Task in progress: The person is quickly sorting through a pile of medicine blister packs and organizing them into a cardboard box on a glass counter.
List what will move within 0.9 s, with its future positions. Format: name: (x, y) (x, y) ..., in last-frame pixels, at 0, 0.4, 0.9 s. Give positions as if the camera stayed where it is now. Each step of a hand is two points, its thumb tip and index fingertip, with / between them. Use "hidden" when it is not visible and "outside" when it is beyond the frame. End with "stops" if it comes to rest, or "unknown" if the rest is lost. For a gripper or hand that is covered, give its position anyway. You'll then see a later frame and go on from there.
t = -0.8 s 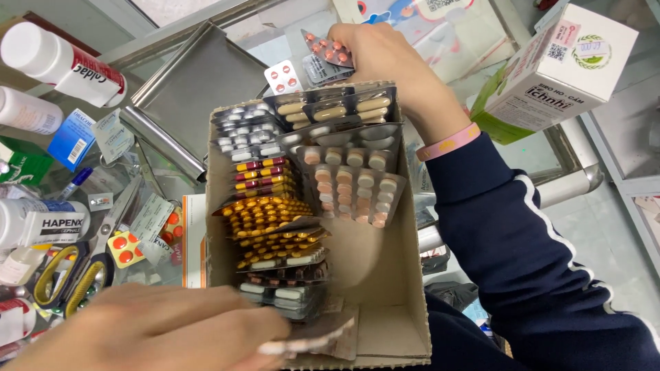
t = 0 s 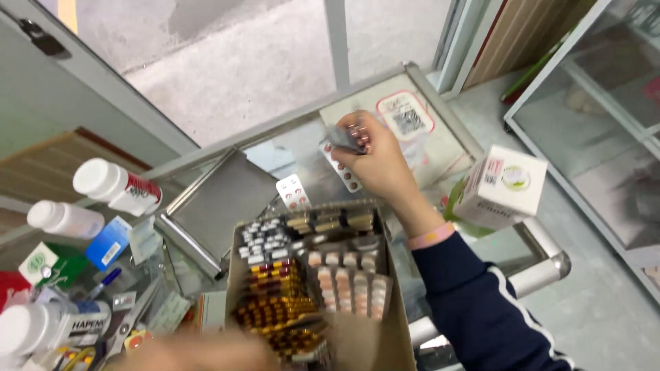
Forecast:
bunch of pink-pill blister packs: (348, 144) (368, 134) (352, 142)
small white blister pack with red pills: (293, 193) (296, 191) (318, 142)
left hand: outside (301, 203)/(295, 182) (332, 153)/(326, 114)
right hand: (335, 152)/(340, 127) (339, 127)/(347, 125) (340, 123)/(319, 130)

